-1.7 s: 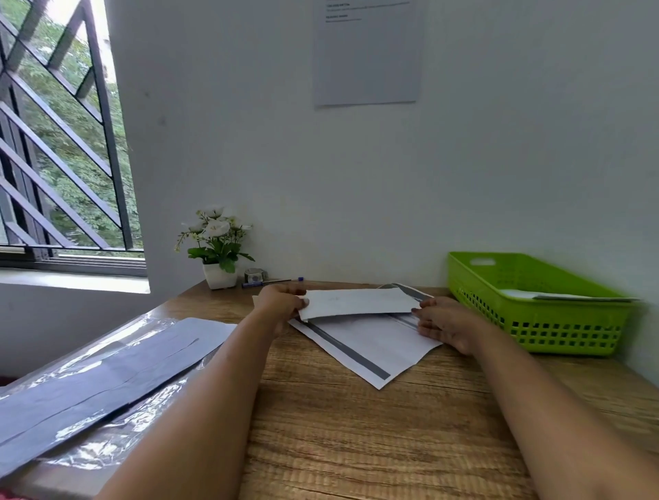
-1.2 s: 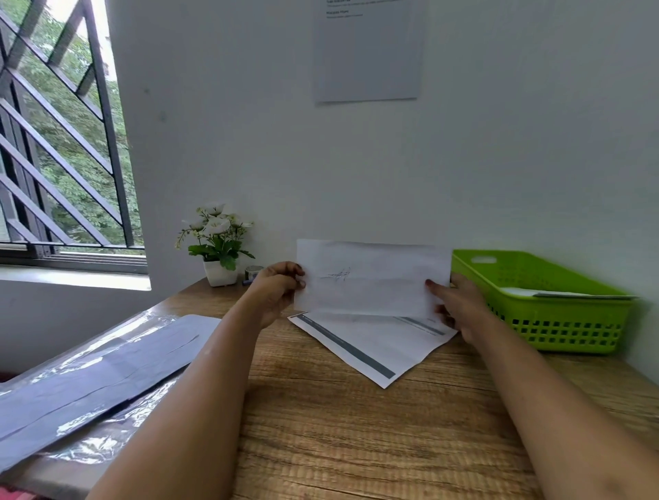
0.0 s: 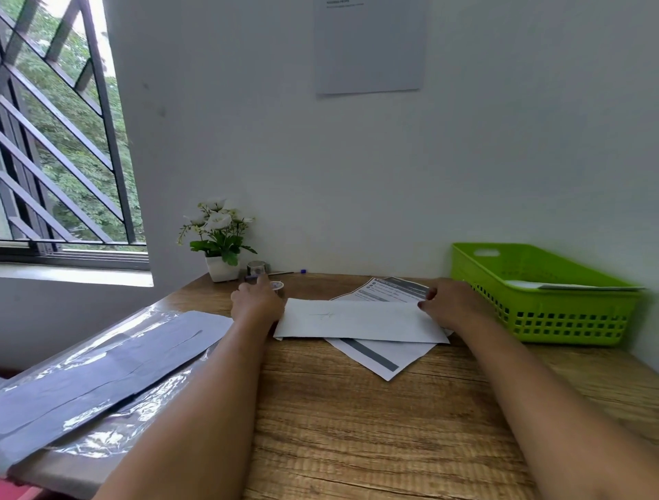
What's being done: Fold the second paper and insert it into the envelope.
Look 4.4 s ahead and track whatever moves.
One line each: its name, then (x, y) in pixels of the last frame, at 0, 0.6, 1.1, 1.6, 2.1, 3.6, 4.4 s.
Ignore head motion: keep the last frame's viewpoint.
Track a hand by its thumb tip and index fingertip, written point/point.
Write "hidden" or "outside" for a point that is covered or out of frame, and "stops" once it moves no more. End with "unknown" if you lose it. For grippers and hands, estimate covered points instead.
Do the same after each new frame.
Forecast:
white envelope with handwriting: (360, 321) (363, 318) (360, 319) (363, 320) (378, 320) stops
roll of stamps: (276, 287) (276, 287) (281, 287) (291, 288) (370, 272) (287, 289) (284, 288)
left hand: (281, 299)/(259, 277) (290, 294)/(265, 280) (292, 292)/(268, 280) (291, 296)/(290, 284) (381, 282)/(369, 282) (293, 295)/(288, 292) (285, 293)/(277, 284)
right hand: (419, 302)/(426, 297) (420, 304)/(420, 299) (417, 303)/(417, 298) (411, 300)/(412, 294) (378, 273)/(381, 258) (408, 266)/(402, 262) (410, 267)/(413, 253)

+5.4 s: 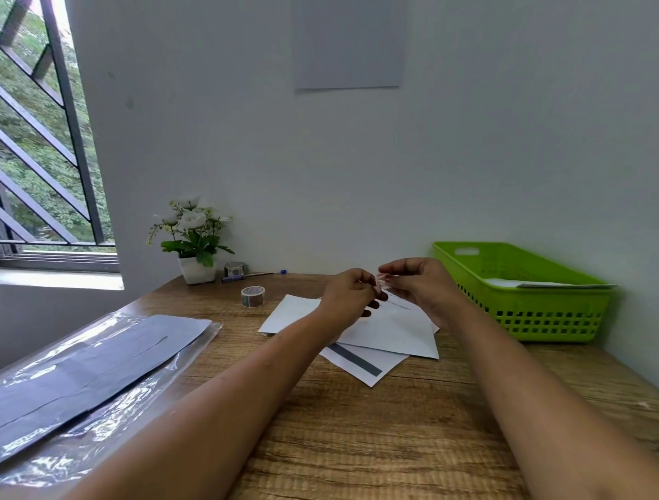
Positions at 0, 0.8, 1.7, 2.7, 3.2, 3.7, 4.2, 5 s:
white envelope with handwriting: (366, 328) (366, 328) (366, 328) (366, 328) (366, 328) (376, 328) (361, 325) (342, 217)
small postage stamp: (381, 280) (407, 317) (409, 317) (407, 318) (409, 319) (408, 317) (408, 317) (375, 174)
left hand: (375, 288)/(378, 284) (400, 329)/(397, 310) (398, 330)/(402, 318) (398, 331)/(402, 318) (398, 330)/(399, 315) (369, 315)/(358, 295) (283, 289)/(295, 276) (273, 247)/(275, 229)
right hand: (384, 283)/(380, 272) (413, 313)/(406, 311) (410, 312)/(414, 309) (398, 309)/(416, 307) (415, 323)/(416, 309) (426, 314)/(421, 309) (422, 311)/(424, 302) (403, 245)/(404, 272)

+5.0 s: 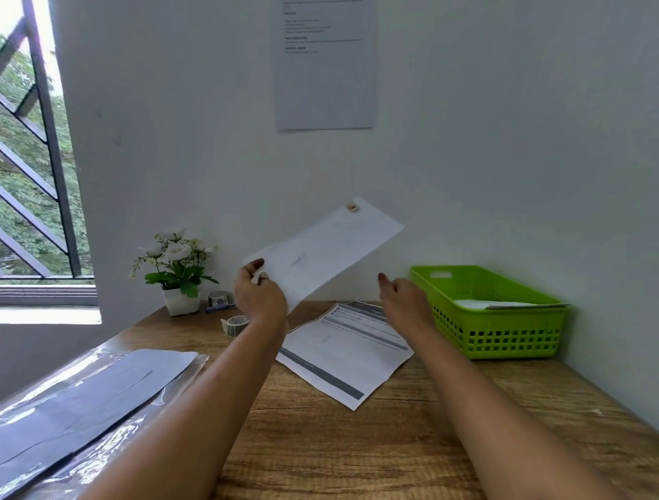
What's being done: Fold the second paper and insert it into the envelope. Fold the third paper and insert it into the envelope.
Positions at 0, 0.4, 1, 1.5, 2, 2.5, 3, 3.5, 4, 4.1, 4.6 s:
white envelope with handwriting: (324, 250) (361, 256) (446, 280) (504, 304) (496, 307) stops
printed paper sheet: (345, 350) (345, 350) (345, 350) (345, 350) (360, 364) (361, 370) (346, 368) (348, 357) (349, 341) (350, 341) (352, 350)
small postage stamp: (353, 207) (376, 212) hidden hidden hidden hidden hidden hidden hidden hidden hidden
left hand: (259, 277)/(260, 260) (323, 289)/(314, 279) (385, 314)/(396, 299) (394, 328)/(401, 311) (376, 342)/(370, 322) (361, 339)/(339, 336) (315, 340)/(299, 311) (302, 324)/(309, 304) (308, 317)/(311, 301) (306, 317)/(314, 294) (323, 310)/(320, 307)
right hand: (381, 272)/(384, 297) (344, 287)/(344, 279) (480, 268)/(494, 273) (551, 285)/(568, 266) (517, 242)/(527, 221) (365, 339)/(376, 320) (356, 353)/(368, 317) (381, 326)/(384, 301) (370, 310)/(387, 269) (375, 312)/(383, 279) (371, 305)/(367, 303)

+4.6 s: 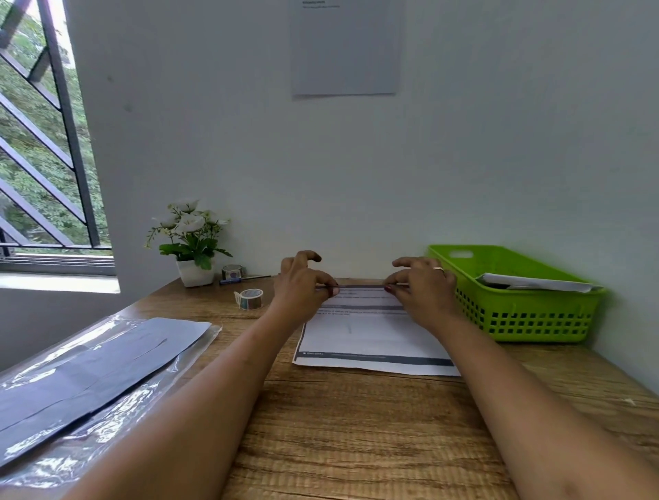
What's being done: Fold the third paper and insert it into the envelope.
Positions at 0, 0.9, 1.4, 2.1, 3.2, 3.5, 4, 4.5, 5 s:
printed paper sheet: (371, 325) (367, 321) (370, 329) (361, 329) (366, 314) (365, 322) (376, 319) (376, 322) (403, 341)
left hand: (337, 286)/(334, 283) (300, 279)/(304, 279) (340, 317)/(344, 313) (319, 312)/(328, 301) (318, 295)/(327, 295) (339, 308)/(339, 294) (361, 324)/(358, 306) (348, 328)/(344, 308) (364, 333)/(368, 336)
right hand: (387, 282)/(383, 280) (409, 293)/(409, 294) (405, 322)/(400, 323) (385, 315)/(397, 307) (376, 312)/(364, 276) (374, 318)/(368, 293) (363, 323)/(367, 306) (411, 320)/(414, 310) (368, 331)/(371, 330)

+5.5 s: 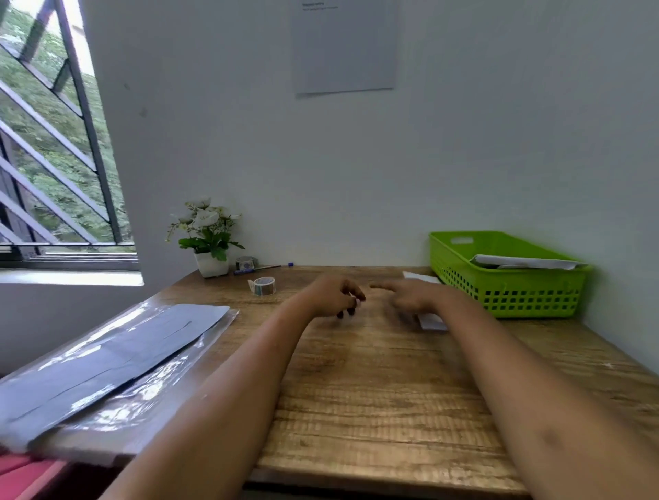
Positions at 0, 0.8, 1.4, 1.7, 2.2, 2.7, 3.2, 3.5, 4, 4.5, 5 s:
printed paper sheet: (430, 309) (436, 298) (436, 298) (436, 298) (436, 298) (436, 298) (436, 298) (426, 287) (397, 304) (394, 302) (403, 250)
plain white envelope: (113, 361) (141, 353) (232, 280) (332, 262) (326, 253) (333, 257) (356, 300) (361, 300) (356, 296) (351, 292) (344, 288)
left hand: (350, 299)/(360, 298) (172, 341)/(113, 337) (211, 261)/(207, 248) (313, 276)/(293, 239) (312, 277)/(314, 253) (311, 253)/(308, 233) (331, 307)/(344, 300) (356, 325)/(349, 301) (355, 321)/(360, 305) (342, 307)/(356, 303) (327, 297)/(338, 291)
right hand: (391, 302)/(361, 282) (176, 378)/(171, 342) (260, 288)/(268, 260) (356, 265)/(361, 245) (348, 298)/(351, 270) (360, 252)/(354, 250) (354, 288)/(356, 292) (413, 311)/(419, 306) (386, 314)/(413, 303) (392, 314)/(413, 301) (409, 255)/(404, 256)

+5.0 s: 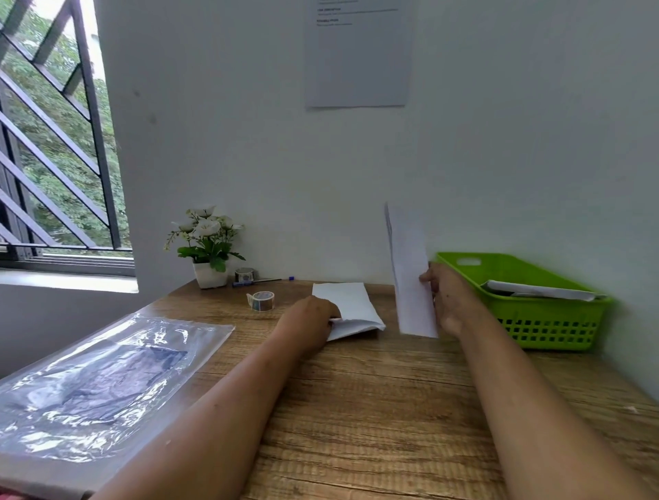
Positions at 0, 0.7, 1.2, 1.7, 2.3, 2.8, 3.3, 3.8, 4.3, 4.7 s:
printed paper sheet: (412, 272) (407, 322) (411, 306) (409, 327) (405, 328) (405, 325) (394, 323) (377, 335) (358, 330) (355, 319)
plain white envelope: (347, 307) (345, 299) (345, 295) (357, 303) (355, 300) (358, 297) (353, 291) (350, 286) (345, 281) (345, 280)
left hand: (329, 316)/(340, 310) (329, 315)/(339, 303) (328, 317)/(346, 302) (321, 317)/(345, 291) (332, 332)/(357, 302) (339, 328)/(356, 294) (342, 323)/(333, 293) (339, 313)/(342, 294) (329, 302)/(333, 287) (329, 304)/(332, 287)
right hand: (417, 276)/(411, 277) (395, 323)/(380, 326) (412, 302)/(401, 305) (397, 322)/(398, 330) (407, 321)/(400, 322) (414, 320)/(400, 315) (391, 307)/(393, 303) (356, 328)/(360, 308) (359, 372)/(342, 308) (359, 356)/(345, 310)

